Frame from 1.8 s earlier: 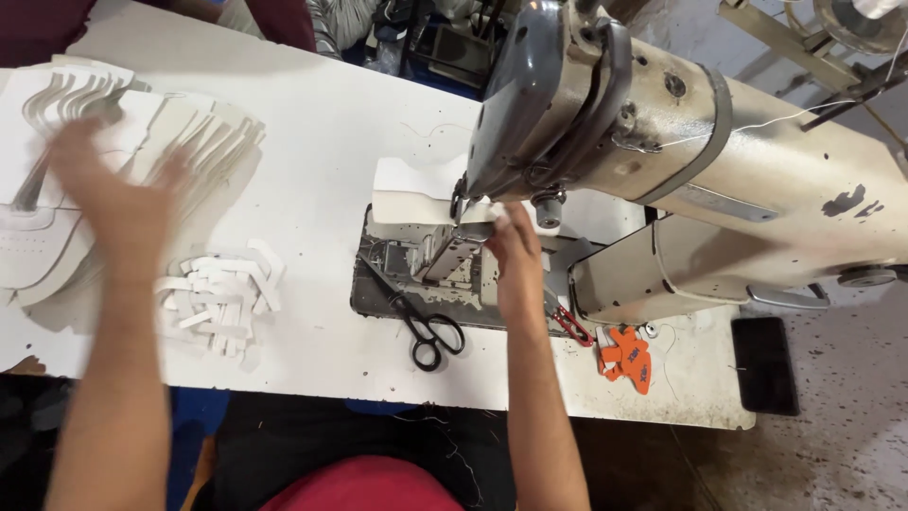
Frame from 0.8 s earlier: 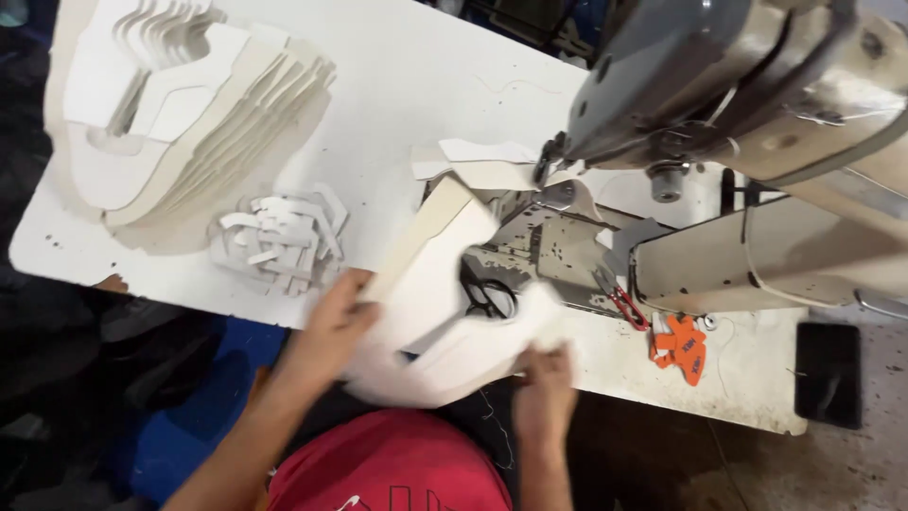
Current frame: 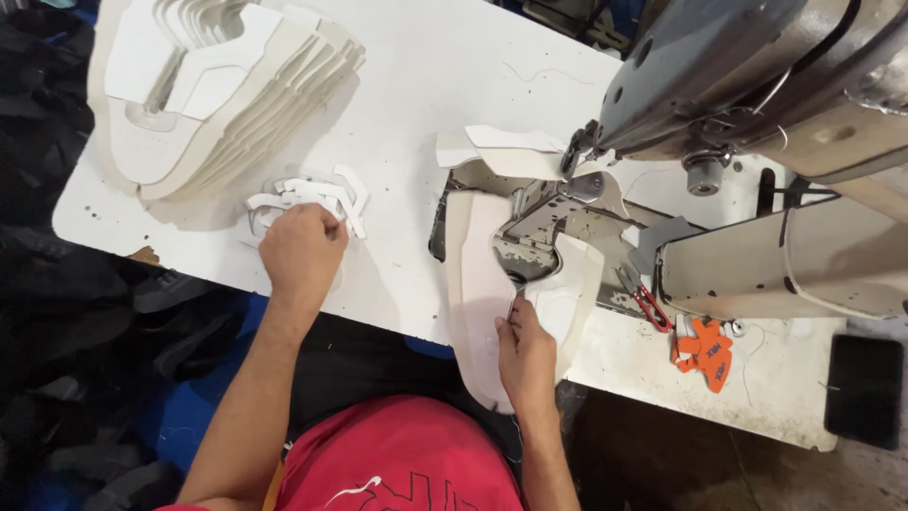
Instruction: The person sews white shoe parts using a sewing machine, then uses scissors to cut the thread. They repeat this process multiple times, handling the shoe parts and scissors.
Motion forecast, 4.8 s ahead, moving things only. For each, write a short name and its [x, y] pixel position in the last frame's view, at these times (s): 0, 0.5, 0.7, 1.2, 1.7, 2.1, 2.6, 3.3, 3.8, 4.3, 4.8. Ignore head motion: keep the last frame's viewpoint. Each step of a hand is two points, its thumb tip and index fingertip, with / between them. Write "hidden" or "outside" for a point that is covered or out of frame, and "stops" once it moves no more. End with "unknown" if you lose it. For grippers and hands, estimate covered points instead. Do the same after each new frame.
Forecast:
white shoe upper: [511, 291] [505, 293] [503, 291] [505, 290] [505, 290] [504, 287] [530, 275] [509, 256] [516, 226] [523, 202] [529, 227]
small white angled strip: [335, 224] [364, 240] [418, 293] [482, 290] [482, 290] [493, 288] [526, 296] [523, 254] [536, 208] [538, 181] [564, 206]
left hand: [344, 229]/[330, 232] [376, 241]/[361, 236] [433, 283]/[427, 278] [482, 311]/[479, 298] [483, 312]/[479, 299] [470, 283]/[452, 254] [519, 283]/[517, 265] [563, 240]/[566, 203] [576, 193]/[583, 168] [575, 171]/[586, 160] [576, 196]/[565, 162]
right hand: [501, 318]/[511, 301] [495, 320]/[503, 291] [497, 318]/[503, 289] [495, 316]/[503, 283] [480, 330]/[504, 280] [487, 337]/[509, 283] [501, 334]/[531, 300] [558, 264]/[538, 265] [570, 217]/[548, 223] [565, 191]/[542, 197] [591, 200]/[572, 207]

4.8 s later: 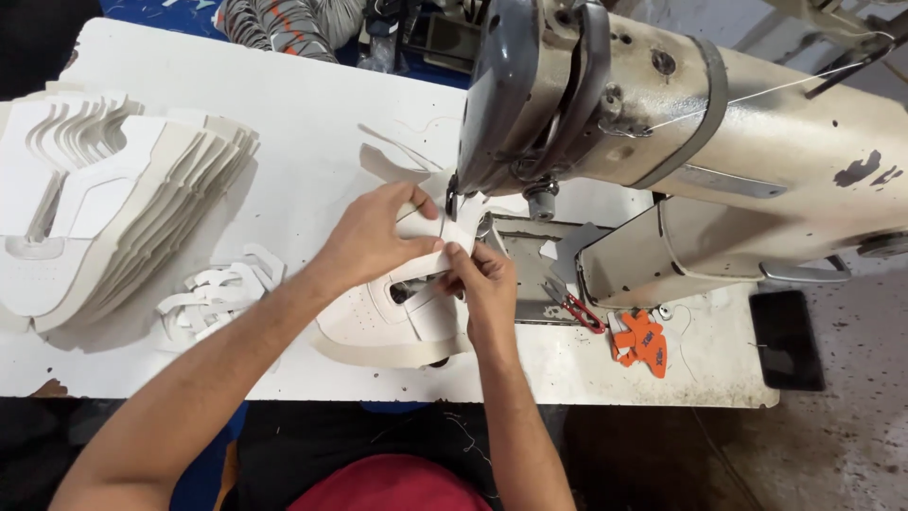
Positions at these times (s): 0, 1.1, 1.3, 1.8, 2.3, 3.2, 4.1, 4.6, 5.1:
white shoe upper: [397, 159] [397, 159] [349, 188] [268, 136] [243, 150] [284, 167] stops
white shoe upper: [418, 277] [454, 275] [452, 279] [452, 279] [452, 279] [470, 270] [470, 234] [406, 237] [440, 241]
small white angled strip: [440, 253] [448, 248] [447, 255] [447, 255] [447, 255] [453, 246] [411, 227] [386, 216] hidden
black scissors: [440, 361] [420, 383] [407, 394] [415, 405] [383, 355] [402, 361] stops
left hand: [436, 247]/[422, 217] [426, 252]/[392, 217] [380, 185]/[363, 163] [355, 198]/[322, 173] [328, 198]/[285, 167] [445, 253]/[429, 227] [444, 234]/[430, 185] [422, 296]/[417, 254] [398, 227]/[397, 208]
right hand: [454, 245]/[442, 254] [440, 371]/[437, 350] [425, 373]/[423, 346] [411, 383]/[423, 378] [383, 344]/[400, 344] [492, 324]/[526, 271] [525, 275]/[548, 228] [681, 305]/[734, 272] [684, 304]/[756, 279]

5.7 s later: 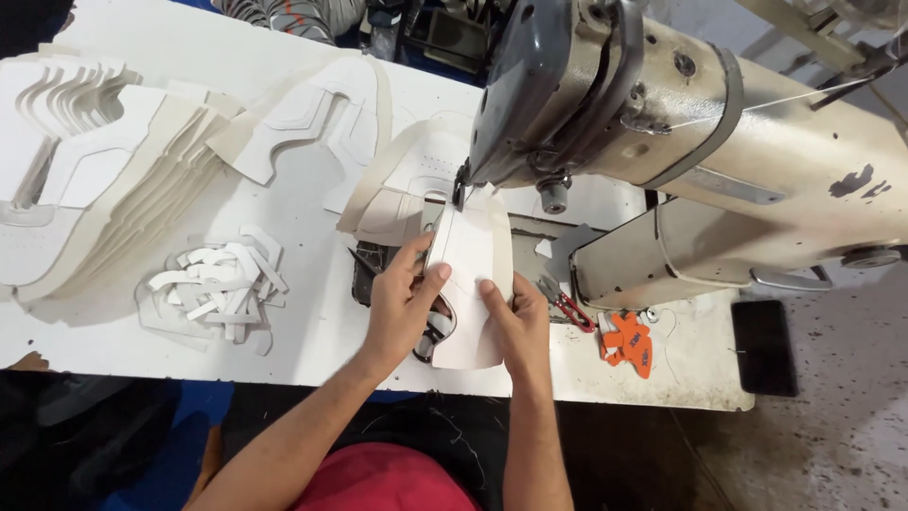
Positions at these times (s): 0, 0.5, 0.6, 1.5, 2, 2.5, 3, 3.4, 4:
white shoe upper: [447, 234] [447, 215] [448, 213] [457, 211] [449, 215] [487, 216] [450, 180] [385, 204] [385, 204]
white shoe upper: [60, 173] [60, 173] [60, 173] [60, 173] [60, 173] [60, 173] [60, 173] outside [401, 337]
left hand: [448, 265]/[441, 236] [458, 230]/[452, 201] [458, 226]/[452, 196] [447, 260]/[431, 223] [432, 223]/[431, 196] [440, 167]/[453, 167] [274, 148]/[230, 111] [17, 217]/outside [338, 341]/[336, 313]
right hand: [484, 282]/[479, 273] [495, 244]/[490, 248] [496, 238]/[490, 241] [483, 239]/[527, 209] [482, 225]/[489, 194] [485, 255]/[505, 219] [532, 200]/[517, 187] [493, 309]/[489, 305] [490, 354]/[511, 333]

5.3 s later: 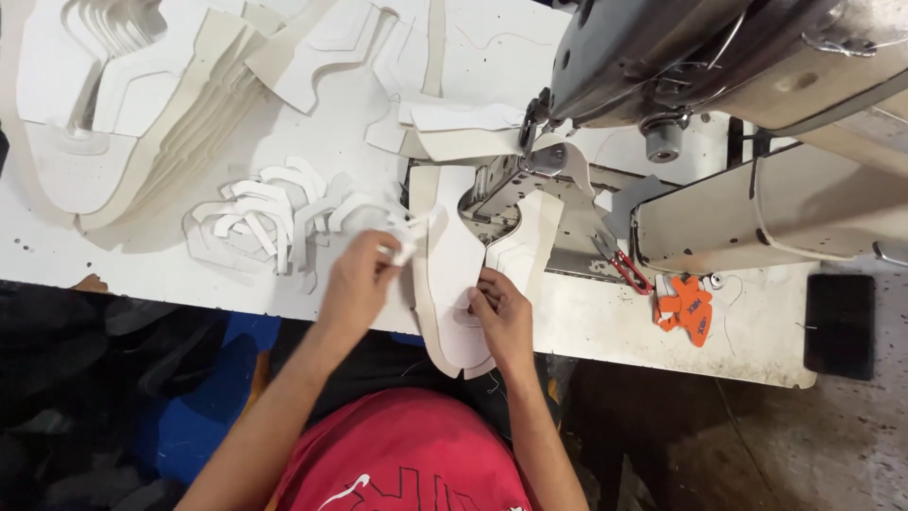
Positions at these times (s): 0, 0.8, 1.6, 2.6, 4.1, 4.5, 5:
white shoe upper: [475, 267] [467, 271] [467, 268] [462, 272] [491, 215] [491, 185] [488, 195]
small white angled strip: [397, 248] [365, 282] [447, 268] [455, 281] [503, 201] [501, 165] [510, 174]
left hand: [395, 264]/[392, 249] [387, 268]/[385, 262] [446, 293]/[441, 281] [448, 277]/[445, 260] [524, 187]/[527, 164] [526, 152]/[542, 125] [530, 164]/[513, 108]
right hand: [472, 291]/[472, 271] [471, 296]/[468, 275] [471, 298]/[465, 272] [458, 333]/[477, 285] [521, 215]/[504, 223] [517, 181]/[496, 186] [536, 179]/[521, 189]

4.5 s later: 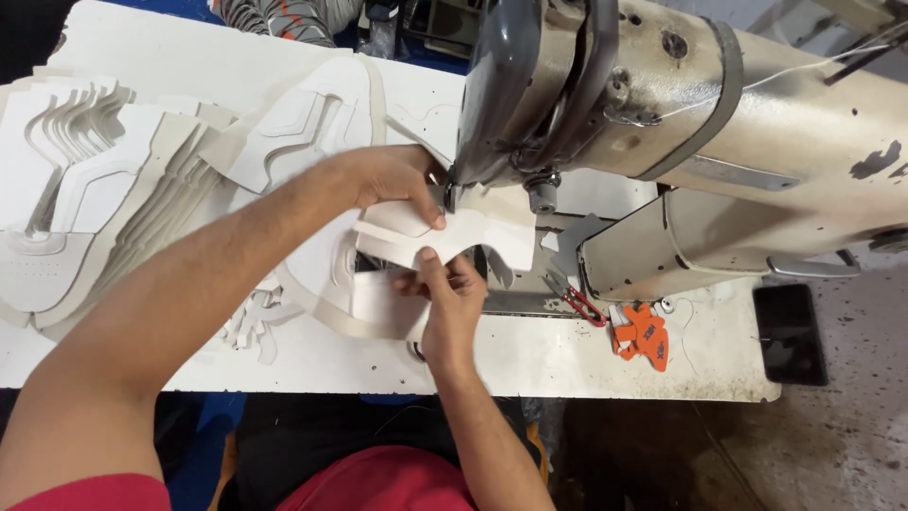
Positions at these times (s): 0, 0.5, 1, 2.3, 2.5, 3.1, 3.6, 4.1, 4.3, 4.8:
white shoe upper: [418, 142] [418, 142] [418, 142] [366, 152] [316, 176] [247, 158] [264, 166] stops
white shoe upper: [404, 258] [405, 266] [411, 285] [464, 271] [464, 271] [464, 271] [475, 275] [477, 252] [483, 245] [480, 223]
small white angled strip: [414, 238] [424, 245] [434, 251] [457, 251] [457, 251] [457, 251] [461, 254] [457, 235] [464, 229] [432, 210]
black scissors: [418, 348] [418, 348] [418, 348] [420, 386] [426, 387] [375, 358] [422, 355] stops
left hand: [437, 224]/[457, 195] [443, 233]/[424, 187] [440, 234]/[424, 204] [389, 205]/[387, 207] [351, 203]/[319, 182] [324, 182]/[280, 160] [450, 239]/[414, 182] [450, 244]/[435, 213] [455, 237]/[440, 205] [450, 227]/[441, 189]
right hand: [429, 251]/[415, 257] [451, 246]/[441, 255] [461, 237]/[450, 262] [429, 391]/[431, 370] [420, 373]/[435, 360] [389, 345]/[419, 315] [548, 306]/[551, 276] [500, 314]/[533, 259] [503, 303]/[538, 247] [501, 274]/[534, 220]

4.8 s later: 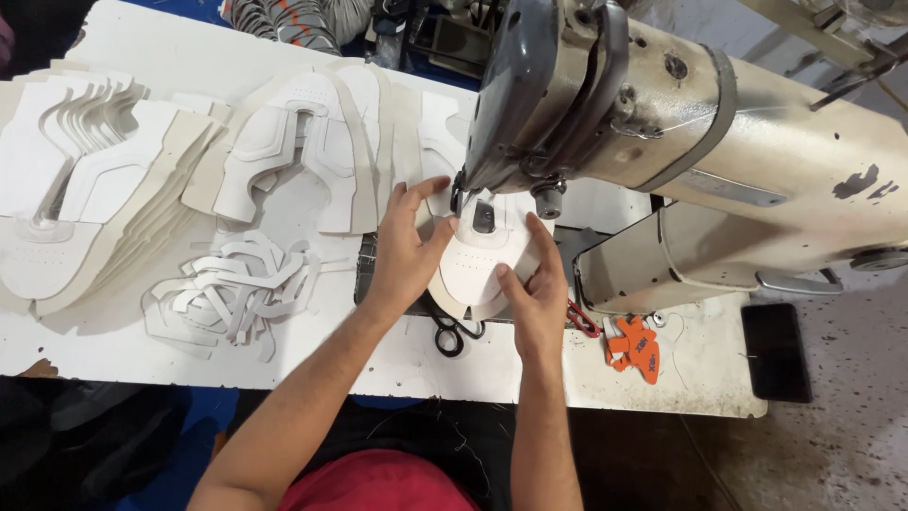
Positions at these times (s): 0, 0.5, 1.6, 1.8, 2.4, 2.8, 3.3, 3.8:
white shoe upper: [480, 220] [412, 203] [449, 244] [445, 243] [447, 217] [451, 220] [444, 220] [473, 225]
small white angled strip: [435, 204] [405, 184] hidden hidden hidden hidden hidden hidden
left hand: [451, 222]/[444, 186] [437, 260]/[424, 215] [440, 286]/[431, 253] [438, 283]/[429, 248] [454, 239]/[443, 207] [436, 265]/[419, 225] [438, 248]/[426, 214] [433, 184]/[445, 179]
right hand: [498, 269]/[531, 220] [697, 294]/[746, 270] [493, 304]/[486, 290] [474, 295]/[469, 291] [488, 252]/[480, 253] [458, 258]/[446, 274] [461, 244]/[488, 198] [468, 250]/[494, 219]

